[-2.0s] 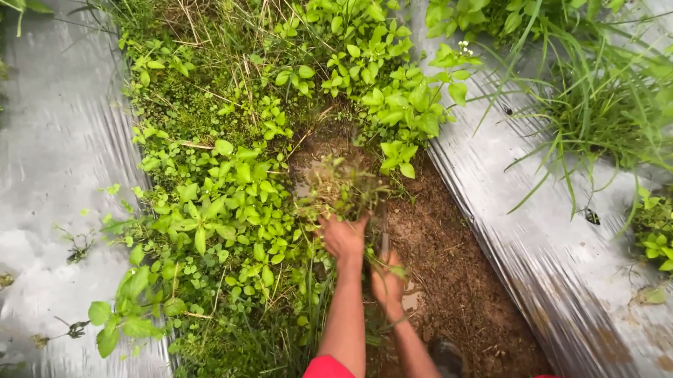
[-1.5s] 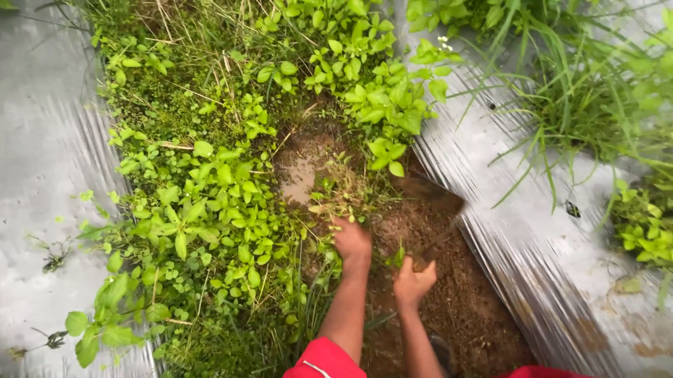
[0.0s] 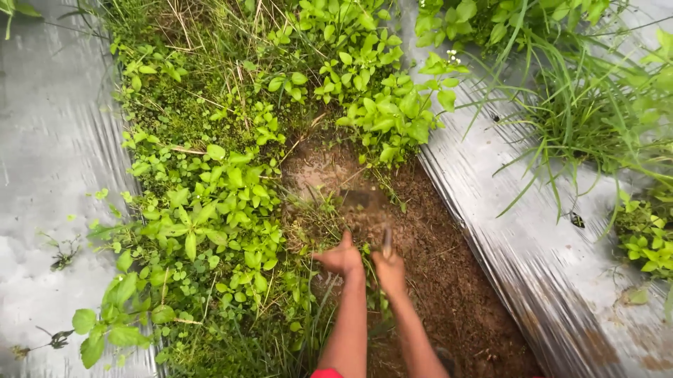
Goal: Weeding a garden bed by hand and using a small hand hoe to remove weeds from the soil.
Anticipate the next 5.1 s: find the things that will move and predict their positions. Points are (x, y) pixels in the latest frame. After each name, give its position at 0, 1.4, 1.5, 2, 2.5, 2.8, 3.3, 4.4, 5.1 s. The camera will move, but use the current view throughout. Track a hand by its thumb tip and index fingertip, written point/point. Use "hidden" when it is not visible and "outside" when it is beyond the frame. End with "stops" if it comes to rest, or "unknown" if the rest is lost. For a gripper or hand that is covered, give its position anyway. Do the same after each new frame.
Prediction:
small hand hoe: (383, 218) (392, 170) (395, 171) (394, 209) (374, 157) (371, 163) (385, 207) (391, 236) (413, 217)
bunch of uprooted weeds: (326, 226) (330, 223) (329, 225) (333, 222) (331, 223) (331, 222) (334, 223) (335, 216) (341, 205)
left hand: (351, 224)/(318, 248) (357, 230)/(320, 245) (355, 228)/(320, 243) (355, 231)/(321, 245) (357, 232)/(325, 245) (356, 230)/(324, 244) (355, 230)/(321, 245) (363, 222)/(327, 242) (365, 224)/(331, 230)
right hand: (374, 255)/(373, 259) (380, 200)/(387, 202) (383, 203)/(389, 206) (387, 243)/(386, 252) (369, 194)/(371, 196) (372, 193)/(375, 200) (374, 243)/(374, 248) (371, 267)/(373, 271) (381, 260)/(386, 255)

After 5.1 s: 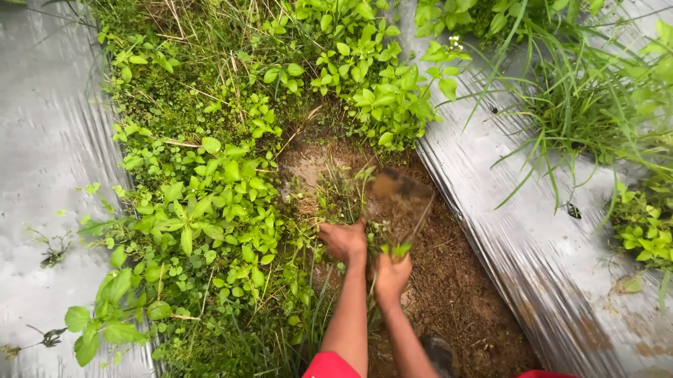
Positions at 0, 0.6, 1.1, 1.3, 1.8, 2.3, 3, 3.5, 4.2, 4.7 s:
small hand hoe: (412, 212) (391, 230) (367, 157) (363, 156) (344, 147) (352, 118) (370, 52) (381, 100) stops
bunch of uprooted weeds: (340, 202) (332, 199) (312, 159) (320, 164) (306, 156) (333, 155) (324, 151) (330, 160) stops
left hand: (364, 220)/(330, 226) (367, 222)/(336, 227) (345, 185)/(315, 184) (347, 189)/(318, 186) (339, 176)/(311, 181) (367, 170)/(344, 172) (352, 172)/(326, 173) (354, 176)/(323, 177) (353, 175)/(325, 178) (360, 169)/(324, 175)
right hand: (380, 256)/(385, 251) (360, 255)/(363, 249) (339, 222)/(347, 218) (343, 222)/(348, 219) (359, 254)/(356, 255) unknown

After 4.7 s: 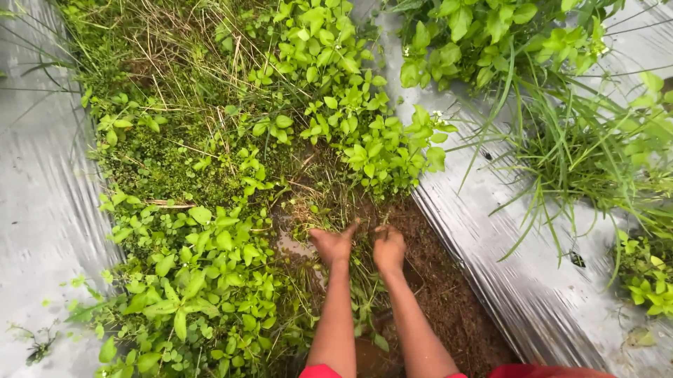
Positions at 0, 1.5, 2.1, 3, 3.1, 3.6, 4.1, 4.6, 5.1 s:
right hand: (380, 233)/(371, 235) (358, 223)/(357, 223) (371, 215)/(376, 208) (377, 209)/(381, 202) (381, 207)/(382, 203) (371, 217)/(370, 216) (365, 222)/(369, 214) (376, 210)/(373, 207) (353, 234)/(346, 231)

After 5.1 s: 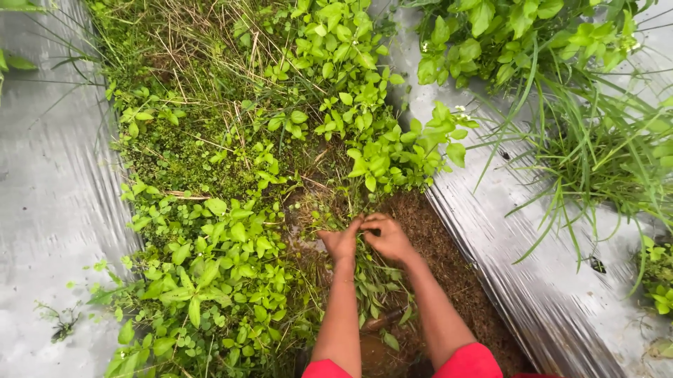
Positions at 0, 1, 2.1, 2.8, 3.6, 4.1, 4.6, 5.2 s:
bunch of uprooted weeds: (339, 215) (338, 205) (343, 218) (344, 216) (356, 215) (356, 216) (352, 223) (348, 214)
left hand: (364, 215)/(324, 226) (363, 223)/(332, 233) (366, 222)/(334, 228) (370, 218)/(339, 223) (371, 209)/(342, 210) (370, 211)/(337, 209) (367, 218)/(351, 207) (362, 206)/(323, 220)
right hand: (365, 229)/(359, 226) (329, 218)/(318, 205) (413, 194)/(413, 190) (391, 214)/(390, 210) (398, 202)/(400, 194) (403, 223)/(402, 222) (364, 223)/(357, 219) (366, 226)/(361, 220)

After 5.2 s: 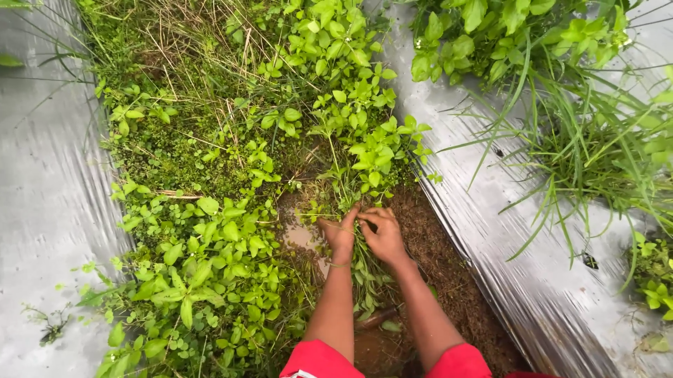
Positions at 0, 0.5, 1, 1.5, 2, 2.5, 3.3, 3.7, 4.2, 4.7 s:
left hand: (359, 202)/(320, 216) (359, 206)/(322, 219) (324, 216)/(336, 210) (366, 199)/(327, 216) (364, 203)/(325, 219) (356, 206)/(343, 222) (370, 207)/(327, 217) stops
right hand: (362, 222)/(357, 216) (391, 192)/(395, 184) (372, 215)/(370, 214) (399, 193)/(410, 188) (395, 192)/(408, 183) (367, 212)/(366, 207) (399, 189)/(400, 185) (372, 215)/(368, 209) (381, 196)/(389, 190) (371, 216)/(365, 210)

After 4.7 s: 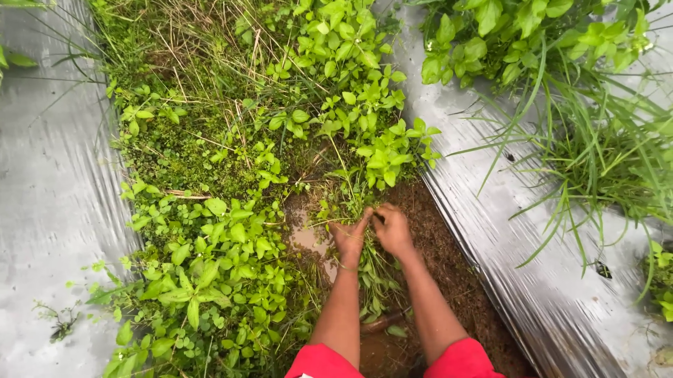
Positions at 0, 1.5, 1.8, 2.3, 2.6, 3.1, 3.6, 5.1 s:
right hand: (375, 218)/(370, 212) (384, 218)/(378, 215) (371, 218)/(368, 216) (390, 187)/(390, 184) (380, 203)/(378, 202) (368, 214)/(366, 211) (403, 182)/(405, 176) (378, 207)/(375, 204)

